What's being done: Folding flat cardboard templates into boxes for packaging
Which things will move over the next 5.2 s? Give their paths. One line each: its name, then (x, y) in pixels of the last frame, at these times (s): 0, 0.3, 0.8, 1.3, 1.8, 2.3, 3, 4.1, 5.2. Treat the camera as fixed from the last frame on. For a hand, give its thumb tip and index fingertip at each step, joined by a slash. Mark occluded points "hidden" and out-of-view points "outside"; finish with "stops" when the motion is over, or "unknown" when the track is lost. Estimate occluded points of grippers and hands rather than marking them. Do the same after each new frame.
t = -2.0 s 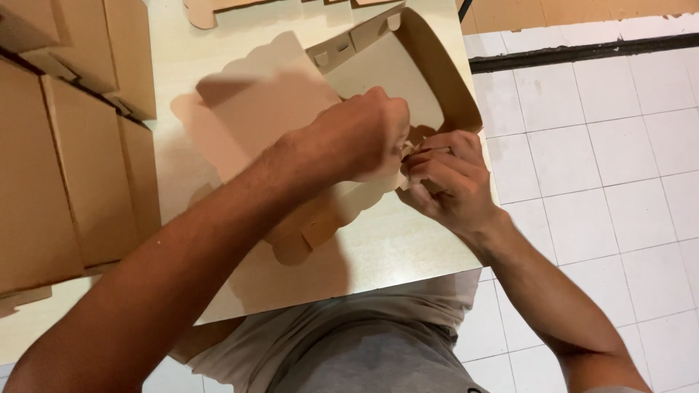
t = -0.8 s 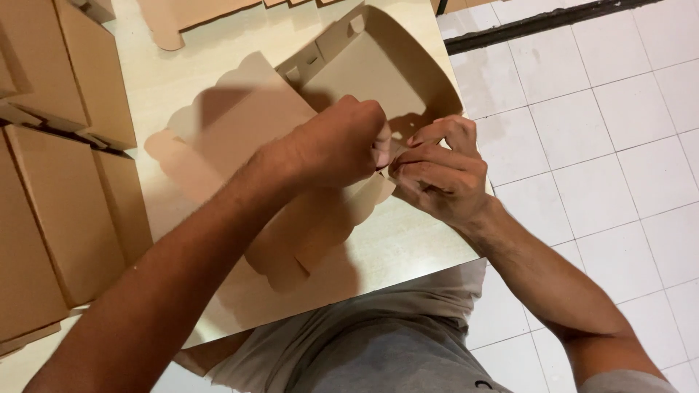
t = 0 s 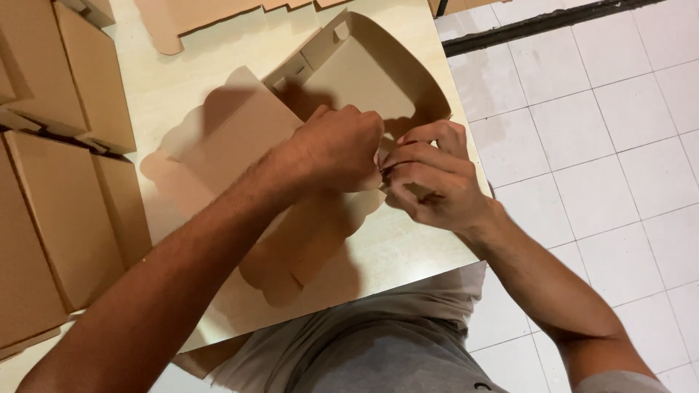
brown cardboard box with scalloped lid: (303, 131) (302, 125) (303, 126) (301, 124) (297, 127) (291, 137) (281, 175) (260, 161) (269, 150)
left hand: (370, 167)/(374, 170) (381, 173)/(367, 174) (358, 174)/(354, 180) (368, 187)/(363, 172) (367, 176)/(363, 166) (367, 164)/(403, 141) (245, 289)/(247, 284) (272, 241)/(271, 248) (277, 241)/(287, 244)
right hand: (377, 177)/(392, 187) (372, 188)/(376, 178) (371, 185)/(387, 181) (365, 192)/(373, 191) (350, 185)/(368, 194) (394, 182)/(387, 178) (351, 244)/(349, 201) (288, 263)/(295, 268) (288, 253)/(291, 257)

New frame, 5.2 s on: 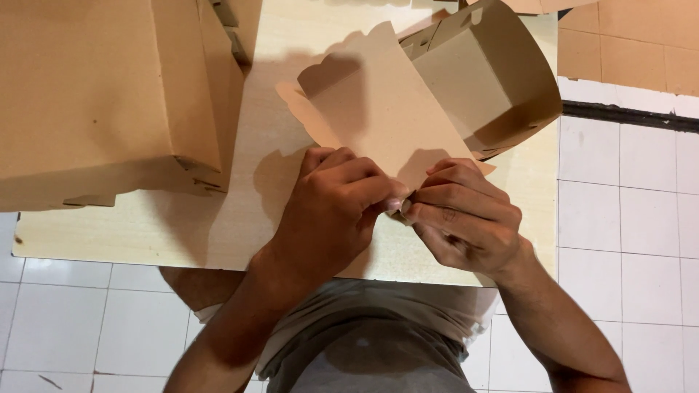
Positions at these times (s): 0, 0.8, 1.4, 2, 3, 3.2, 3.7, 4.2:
left hand: (381, 194)/(398, 199) (384, 189)/(389, 206) (393, 204)/(393, 205) (386, 206)/(390, 209) (396, 202)/(394, 209) (393, 203)/(394, 209) (393, 206)/(404, 212) (393, 208)/(399, 213)
right hand: (403, 205)/(407, 209) (409, 209)/(414, 216) (412, 206)/(416, 214) (411, 204)/(414, 217) (412, 204)/(414, 219) (409, 205)/(413, 218) (405, 216)/(408, 217) (398, 221)/(404, 220)

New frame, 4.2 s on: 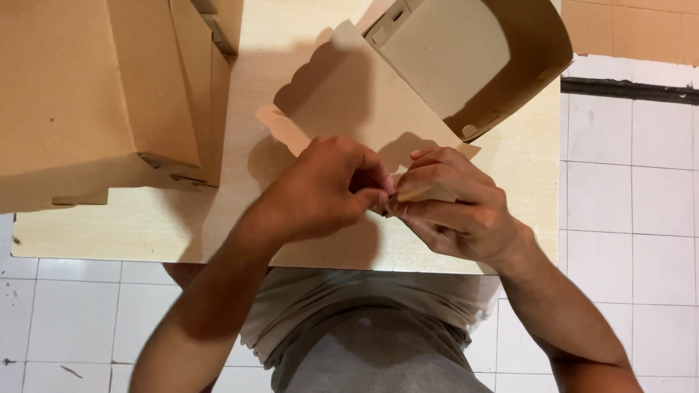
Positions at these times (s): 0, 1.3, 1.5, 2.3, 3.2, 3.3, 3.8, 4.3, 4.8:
brown cardboard box with scalloped lid: (415, 92) (413, 79) (419, 78) (498, 79) (489, 79) (473, 84) (472, 72) (467, 60) (462, 51)
left hand: (385, 197)/(392, 202) (374, 147)/(377, 141) (328, 167)/(320, 163) (418, 165)/(422, 140) (498, 177)/(487, 192) (504, 173)/(491, 189) (520, 178)/(525, 152) (524, 152)/(511, 148) (509, 121)/(525, 134)
right hand: (390, 210)/(396, 209) (399, 182)/(387, 199) (437, 177)/(417, 199) (492, 190)/(493, 192) (511, 182)/(534, 185) (510, 174)/(527, 187) (516, 177)/(535, 179) (517, 181)/(527, 176) (532, 171)/(526, 181)

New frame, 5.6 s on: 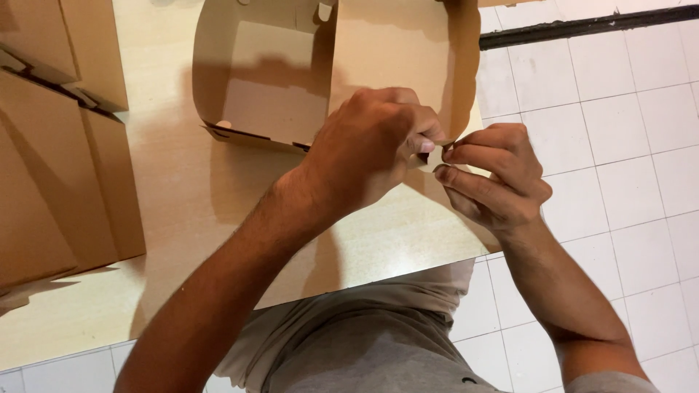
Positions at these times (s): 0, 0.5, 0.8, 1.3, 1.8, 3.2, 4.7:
brown cardboard box with scalloped lid: (334, 68) (335, 70) (331, 74) (316, 85) (308, 94) (295, 95) (313, 118)
left hand: (417, 143)/(431, 145) (397, 146)/(411, 153) (396, 148)/(425, 149) (402, 151)/(421, 152) (422, 144)/(421, 158) (408, 167)/(394, 154) (396, 175)/(417, 175)
right hand: (441, 164)/(443, 175) (445, 166)/(441, 170) (442, 148)/(437, 169) (436, 149)/(434, 168) (436, 154)/(437, 170) (405, 166)/(410, 173) (437, 158)/(434, 178)

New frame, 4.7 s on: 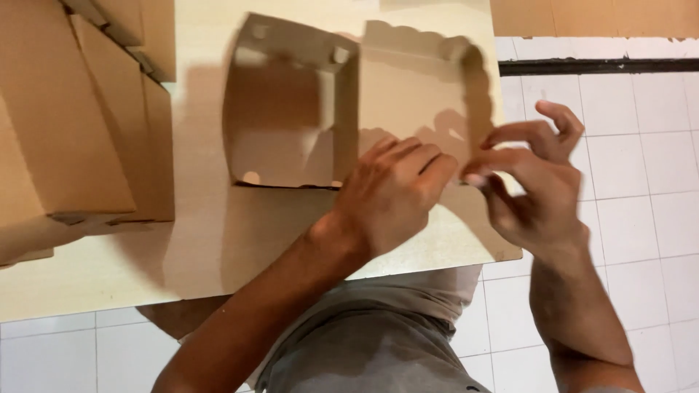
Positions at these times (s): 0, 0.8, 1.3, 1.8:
brown cardboard box with scalloped lid: (359, 107) (386, 116) (367, 163) (372, 94)
left hand: (431, 169)/(451, 172) (285, 158)/(288, 155) (278, 204)/(291, 214) (299, 157)/(275, 162)
right hand: (473, 157)/(468, 175) (455, 142)/(469, 79) (445, 151)/(456, 160) (438, 131)/(452, 112)

